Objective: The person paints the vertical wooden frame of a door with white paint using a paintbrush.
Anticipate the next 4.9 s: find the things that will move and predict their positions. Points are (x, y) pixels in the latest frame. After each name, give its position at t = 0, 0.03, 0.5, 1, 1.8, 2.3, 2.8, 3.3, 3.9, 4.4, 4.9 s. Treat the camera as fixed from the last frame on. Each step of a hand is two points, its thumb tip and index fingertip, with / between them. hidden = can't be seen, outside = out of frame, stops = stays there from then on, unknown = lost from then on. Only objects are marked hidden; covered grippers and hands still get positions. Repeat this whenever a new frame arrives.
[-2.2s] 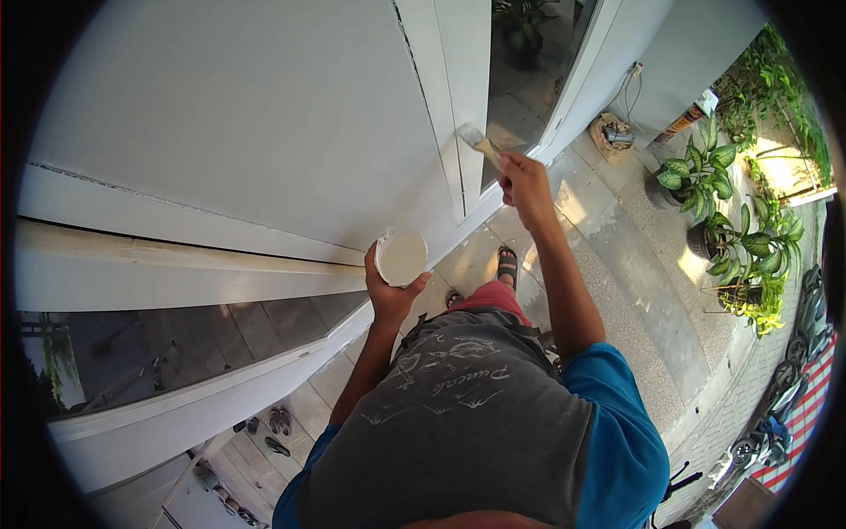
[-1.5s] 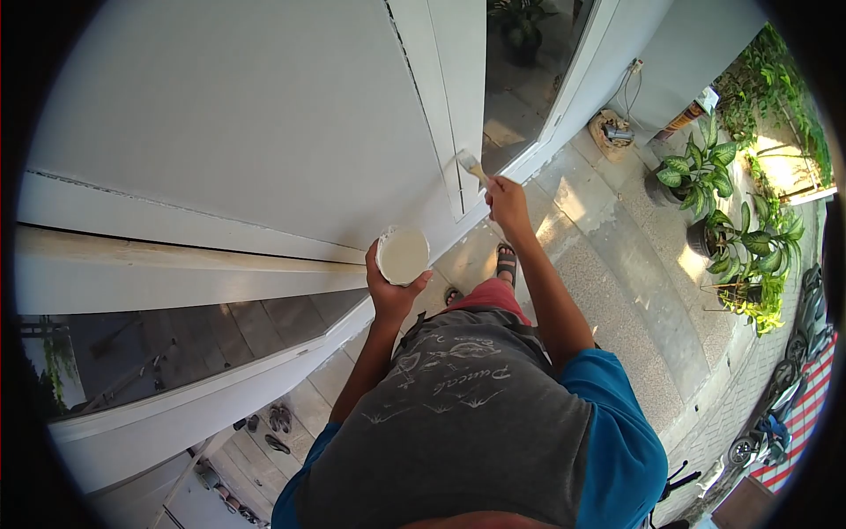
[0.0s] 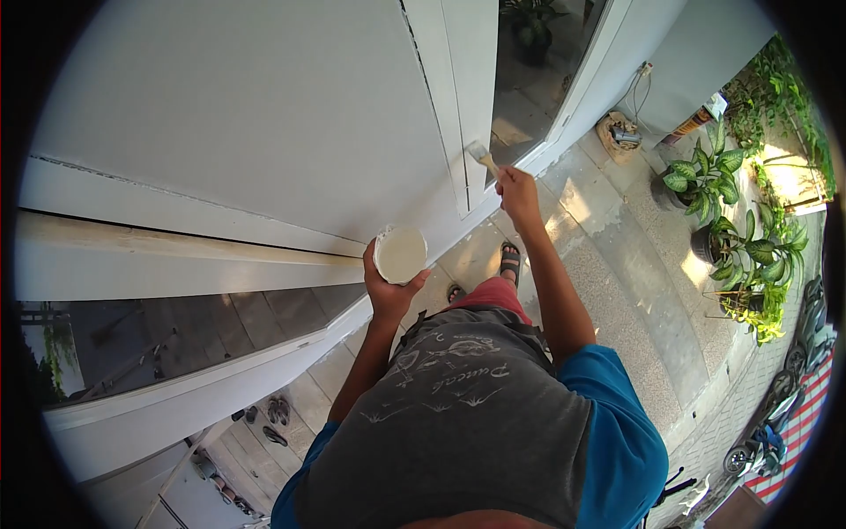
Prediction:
small white paint cup: (400, 255) (401, 255) (402, 253) (402, 254) (403, 253) (401, 254) (403, 254) (401, 253) (404, 254) (449, 238) (501, 221)
wooden-handled paintbrush: (492, 165) (492, 155) (485, 168) (495, 135) (493, 131) (489, 203) (484, 157) (490, 140) (497, 203) (553, 164) (530, 207)
left hand: (429, 271)/(382, 237) (429, 271)/(382, 237) (430, 271)/(384, 236) (430, 271)/(384, 236) (431, 271)/(386, 236) (429, 270)/(383, 236) (430, 271)/(384, 236) (429, 270)/(383, 236) (432, 271)/(387, 235) (472, 265)/(430, 214) (531, 253)/(484, 186)
right hand: (502, 173)/(494, 174) (504, 162)/(495, 163) (491, 182)/(487, 173) (511, 149)/(497, 147) (507, 151)/(494, 148) (492, 200)/(494, 201) (490, 171)/(485, 162) (504, 161)/(492, 155) (503, 213)/(501, 213) (580, 181)/(586, 164) (537, 210)/(536, 189)

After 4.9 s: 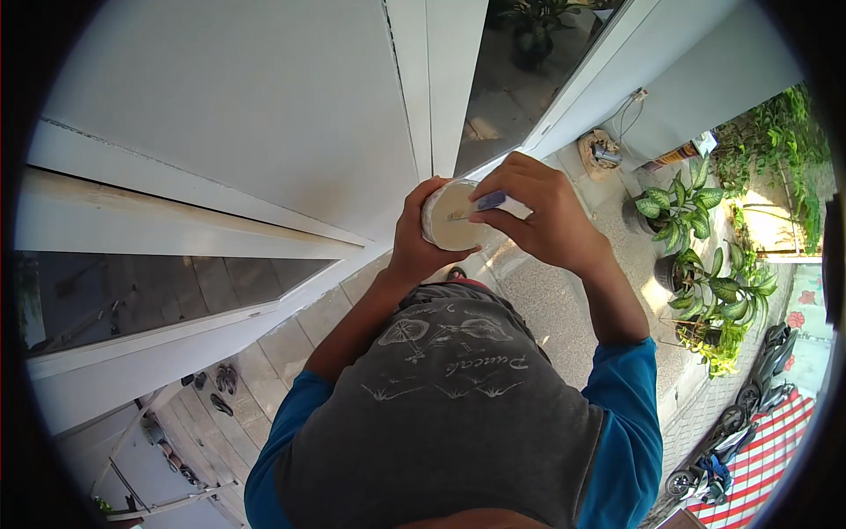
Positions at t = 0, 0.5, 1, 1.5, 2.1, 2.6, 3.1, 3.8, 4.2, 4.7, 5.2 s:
small white paint cup: (452, 217) (473, 220) (482, 221) (485, 230) (479, 220) (452, 211) (424, 201) (411, 196) stops
wooden-handled paintbrush: (477, 208) (493, 216) (519, 217) (521, 230) (526, 213) (497, 226) (483, 197) (480, 138) (468, 181) (496, 111) (471, 151)
left hand: (479, 253)/(441, 181) (503, 252)/(460, 184) (505, 253)/(466, 188) (505, 260)/(481, 204) (495, 248)/(470, 197) (463, 239)/(445, 186) (435, 229)/(416, 178) (428, 223)/(406, 174) stops
right hand: (485, 212)/(486, 192) (498, 225)/(497, 214) (519, 227)/(528, 208) (518, 236)/(528, 223) (552, 203)/(556, 204) (518, 232)/(525, 227) (491, 211)/(484, 211) (490, 151)/(482, 152) (474, 186)/(471, 188) (504, 129)/(495, 126) (480, 161)/(476, 166)

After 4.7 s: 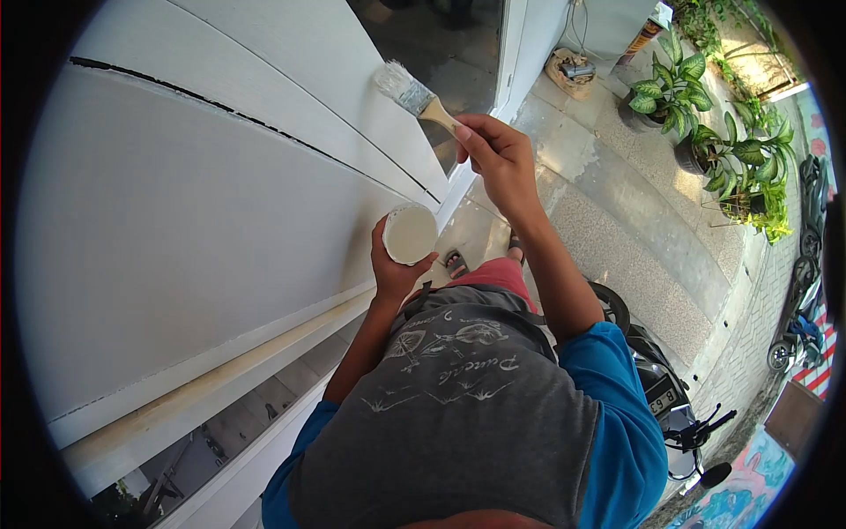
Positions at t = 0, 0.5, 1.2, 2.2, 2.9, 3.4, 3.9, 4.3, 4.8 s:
wooden-handled paintbrush: (442, 116) (443, 158) (452, 168) (432, 125) (435, 116) (457, 187) (432, 139) (445, 158) (449, 163)
right hand: (460, 134)/(450, 133) (457, 166)/(456, 171) (462, 173)/(461, 176) (454, 139)/(443, 133) (454, 138)/(442, 131) (463, 188)/(460, 194) (452, 152)/(442, 147) (460, 163)/(458, 171) (457, 170)/(452, 171)

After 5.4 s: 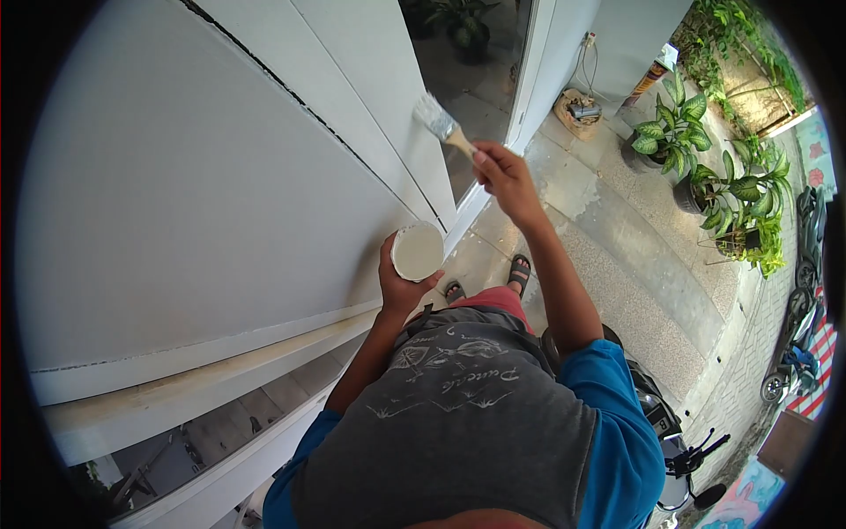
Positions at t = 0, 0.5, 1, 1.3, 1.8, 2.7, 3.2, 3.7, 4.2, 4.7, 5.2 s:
small white paint cup: (418, 251) (416, 253) (411, 257) (412, 257) (408, 261) (413, 258) (415, 255) (414, 257) (438, 260) (448, 292) (430, 309)
wooden-handled paintbrush: (461, 143) (462, 149) (469, 221) (460, 162) (470, 214) (466, 196) (463, 188) (475, 136) (491, 208) (485, 174) (439, 135)
left hand: (443, 272)/(402, 233) (442, 273)/(401, 234) (438, 275)/(396, 238) (439, 276)/(397, 239) (436, 279)/(392, 243) (442, 274)/(397, 239) (444, 272)/(398, 238) (445, 270)/(396, 242) (470, 260)/(410, 255) (480, 283)/(421, 297) (467, 304)/(404, 309)
right hand: (481, 156)/(470, 154) (483, 165)/(474, 172) (474, 218)/(470, 224) (475, 179)/(465, 179) (477, 216)/(475, 224) (477, 198)/(475, 203) (473, 197)/(469, 198) (489, 157)/(478, 152) (503, 212)/(503, 221) (506, 172)/(504, 161) (469, 154)/(451, 145)

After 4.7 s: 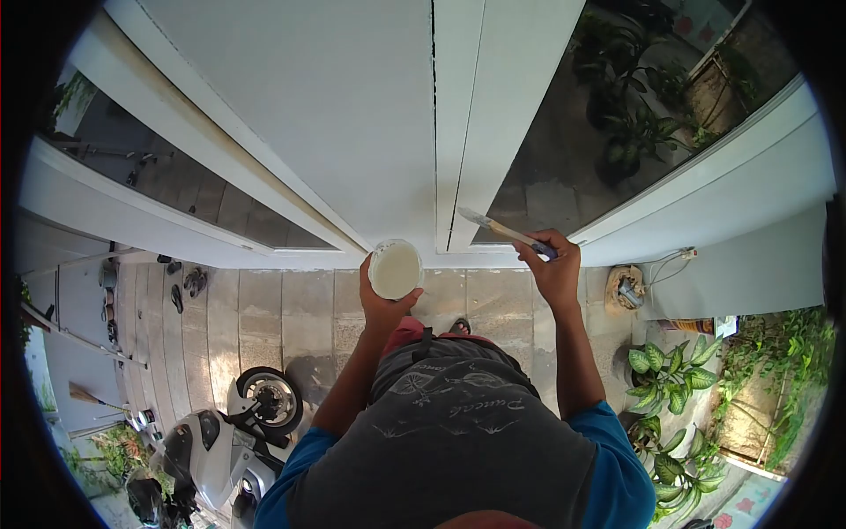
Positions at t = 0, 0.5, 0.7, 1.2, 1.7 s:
small white paint cup: (395, 270) (372, 265) (362, 274) (349, 276) (349, 280)
wooden-handled paintbrush: (504, 230) (495, 164) (502, 140) (493, 147) (481, 210)
left hand: (419, 290)/(377, 252) (396, 290)/(358, 245) (383, 298)/(349, 253) (371, 298)/(336, 254) (372, 304)/(337, 258)
right hand: (517, 245)/(525, 238) (500, 196)/(494, 178) (506, 191)/(491, 172) (496, 183)/(484, 165) (493, 237)/(478, 224)

